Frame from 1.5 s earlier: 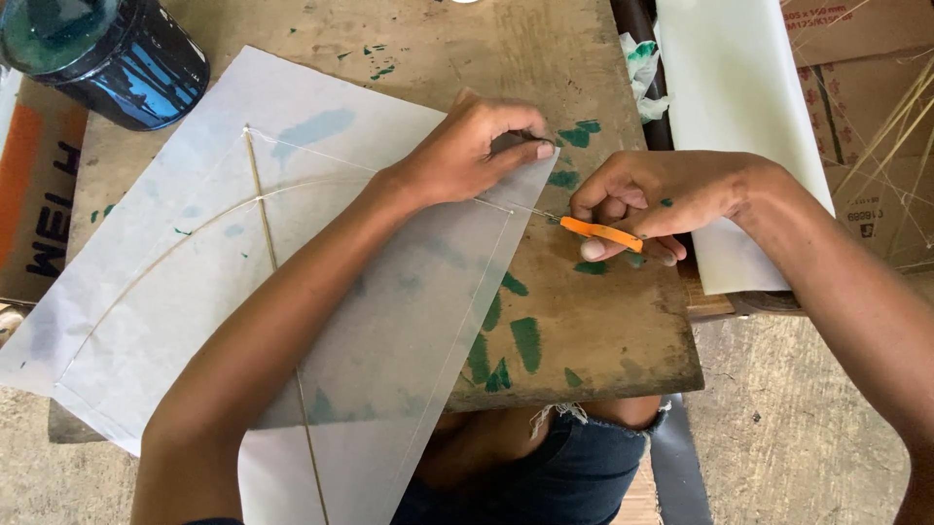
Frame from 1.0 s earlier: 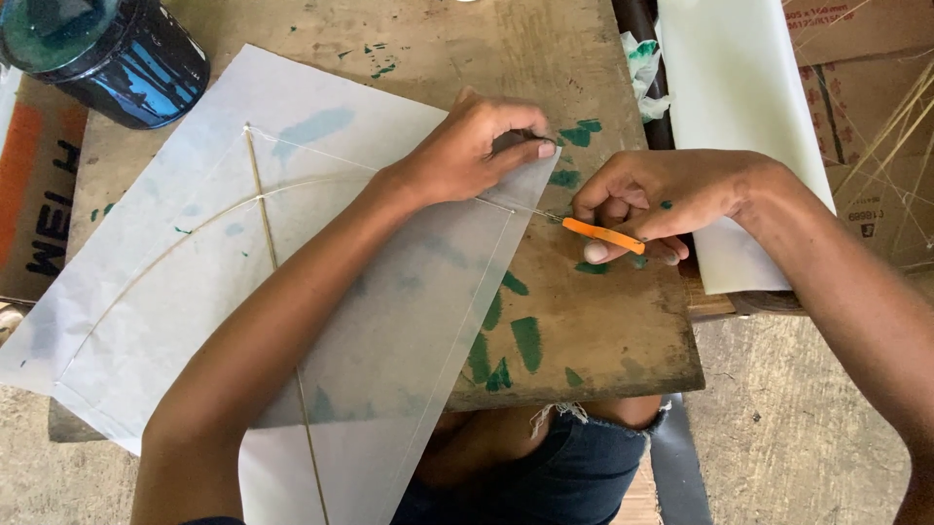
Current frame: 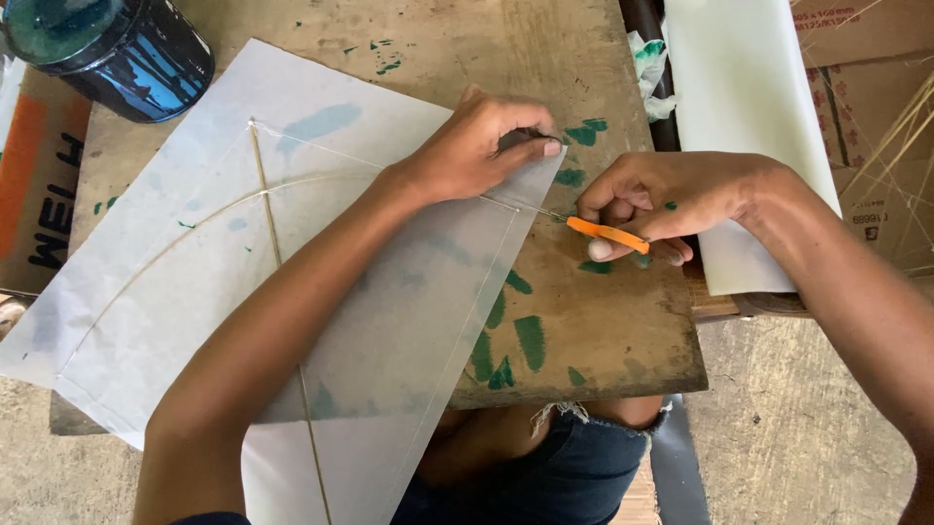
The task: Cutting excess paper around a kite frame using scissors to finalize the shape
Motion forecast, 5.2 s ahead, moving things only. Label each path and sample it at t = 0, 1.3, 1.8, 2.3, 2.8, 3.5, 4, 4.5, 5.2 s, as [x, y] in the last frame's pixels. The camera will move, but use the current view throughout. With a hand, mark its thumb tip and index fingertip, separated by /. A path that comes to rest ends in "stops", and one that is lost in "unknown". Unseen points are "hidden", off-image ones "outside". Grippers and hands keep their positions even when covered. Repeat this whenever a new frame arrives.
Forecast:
orange-handled scissors: [581, 225] [582, 227] [581, 228] [581, 228] [570, 222] [561, 218] stops
right hand: [590, 259]/[620, 261] [596, 268]/[614, 266] [595, 270]/[617, 267] [594, 271]/[616, 267] [580, 259]/[606, 259] [572, 252]/[598, 252] [569, 256]/[594, 257] [573, 260]/[596, 258] [567, 253]/[596, 255]

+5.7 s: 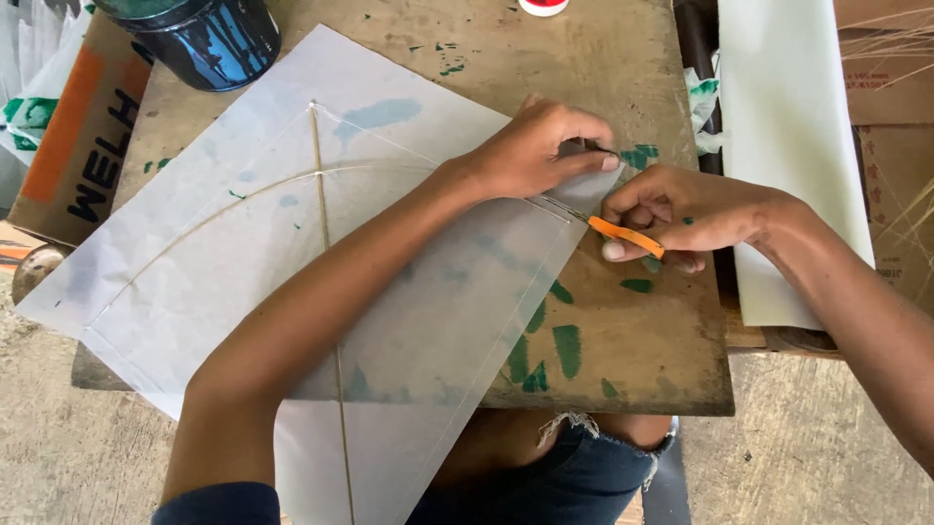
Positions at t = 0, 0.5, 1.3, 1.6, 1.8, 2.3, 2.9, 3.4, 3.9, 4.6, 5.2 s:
orange-handled scissors: [601, 225] [600, 226] [597, 226] [596, 226] [594, 223] [587, 219] [585, 218] [586, 220] [581, 215] [583, 217] [579, 209]
left hand: [619, 158]/[601, 166] [574, 122]/[566, 144] [561, 134]/[536, 139] [561, 132]/[539, 142] [559, 130]/[538, 141] stops
right hand: [604, 256]/[635, 261] [605, 258]/[628, 264] [601, 261]/[624, 269] [600, 261]/[616, 268] [597, 258]/[618, 267] [593, 255]/[608, 260] [590, 254]/[610, 260] [593, 256]/[600, 259] [588, 250]/[594, 251] [591, 252]/[596, 253] [581, 241]/[588, 247]

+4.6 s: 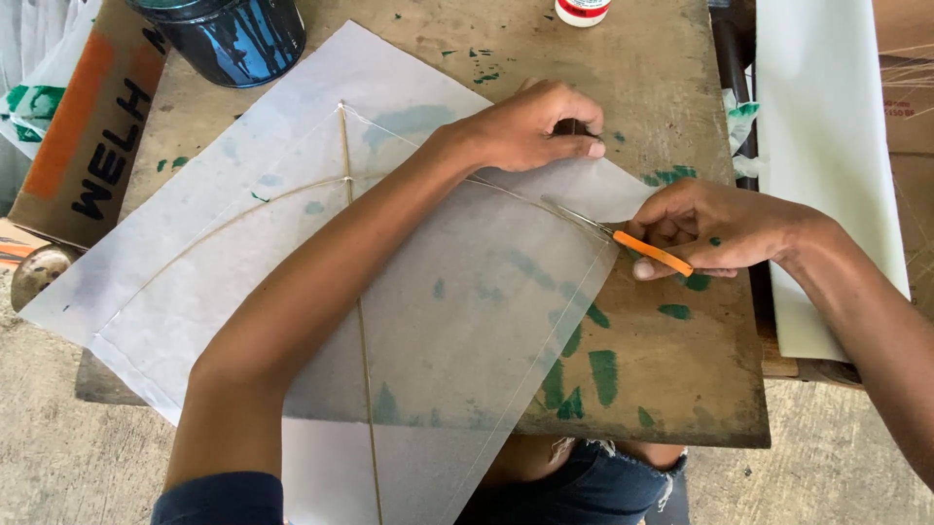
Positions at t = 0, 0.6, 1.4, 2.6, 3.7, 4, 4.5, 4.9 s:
orange-handled scissors: [625, 239] [621, 231] [610, 228] [607, 227] [597, 222] stops
left hand: [608, 147]/[581, 151] [608, 145]/[579, 151] [606, 145]/[577, 150] [606, 146]/[576, 152] [600, 142]/[573, 146] [597, 139]/[576, 150] [592, 141]/[573, 151] [586, 137]/[566, 147]
right hand: [633, 277]/[635, 276] [625, 265]/[627, 269] [614, 265]/[629, 268] [610, 261]/[629, 265] [600, 253]/[637, 255] [599, 255]/[626, 260] [598, 256]/[629, 260] [592, 250]/[626, 256]

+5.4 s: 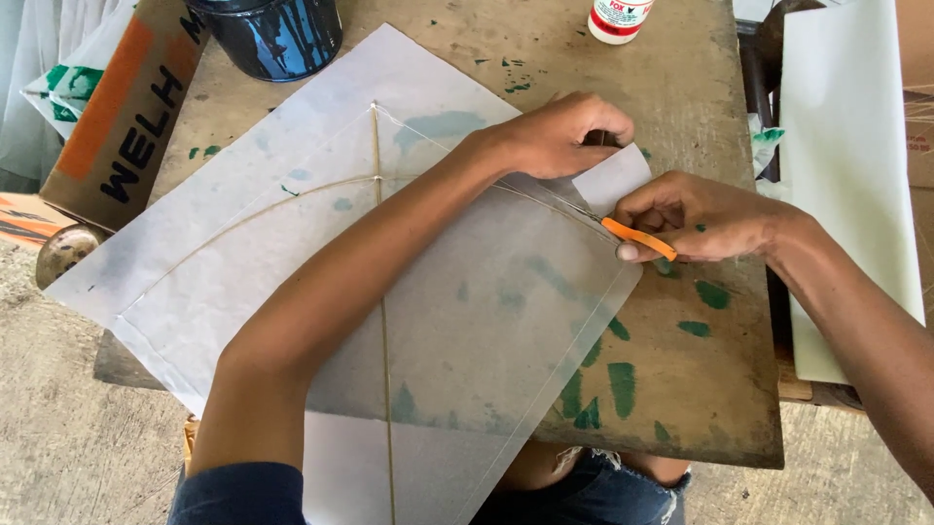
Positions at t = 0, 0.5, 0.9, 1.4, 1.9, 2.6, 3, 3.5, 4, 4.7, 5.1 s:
white paper kite with stick frame: [382, 299] [382, 299] [383, 300] [383, 298] [383, 300] [384, 300] [382, 300] [382, 299] [382, 303] [382, 277] [382, 276]
left hand: [617, 153]/[596, 162] [623, 156]/[599, 164] [624, 161]/[591, 161] [616, 157]/[600, 169] [615, 160]/[597, 169] [610, 152]/[590, 162] [615, 155]/[587, 158] [614, 158]/[595, 167] [600, 121]/[575, 143] [552, 133]/[542, 134] [557, 126]/[538, 133]
right hand: [614, 257]/[646, 265] [612, 255]/[618, 253] [616, 256]/[617, 224] [611, 254]/[626, 233] [609, 252]/[639, 233] [604, 251]/[643, 230] [606, 252]/[640, 228] [605, 253]/[647, 227] [614, 254]/[646, 237] stops

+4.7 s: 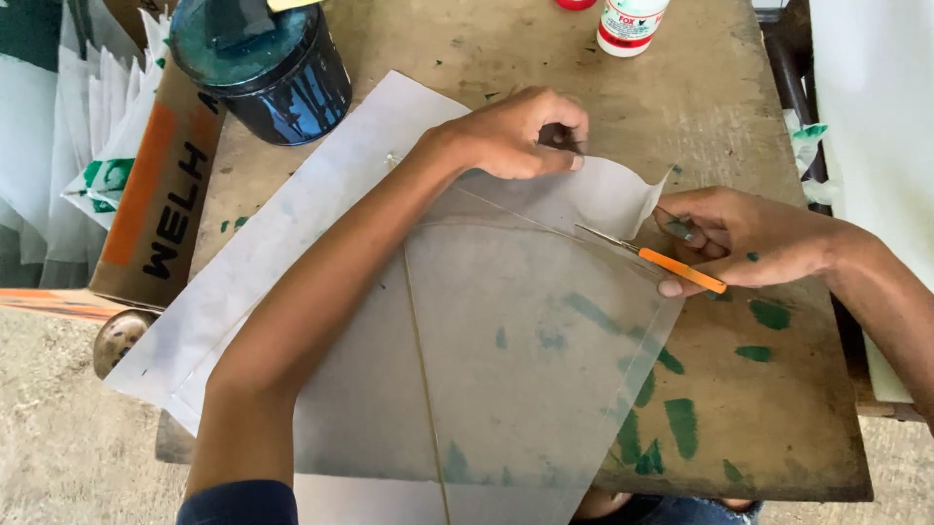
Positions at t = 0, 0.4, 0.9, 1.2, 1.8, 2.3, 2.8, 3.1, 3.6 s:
orange-handled scissors: [651, 257] [652, 258] [647, 255] [645, 255] [643, 251] [626, 240] stops
left hand: [574, 162]/[565, 164] [579, 155]/[559, 163] [586, 159]/[563, 157] [590, 156]/[568, 161] stops
right hand: [657, 293]/[679, 262] [660, 298]/[682, 261] [654, 294]/[693, 255] [649, 293]/[694, 252] [652, 286]/[683, 259] [630, 276]/[665, 248] stops

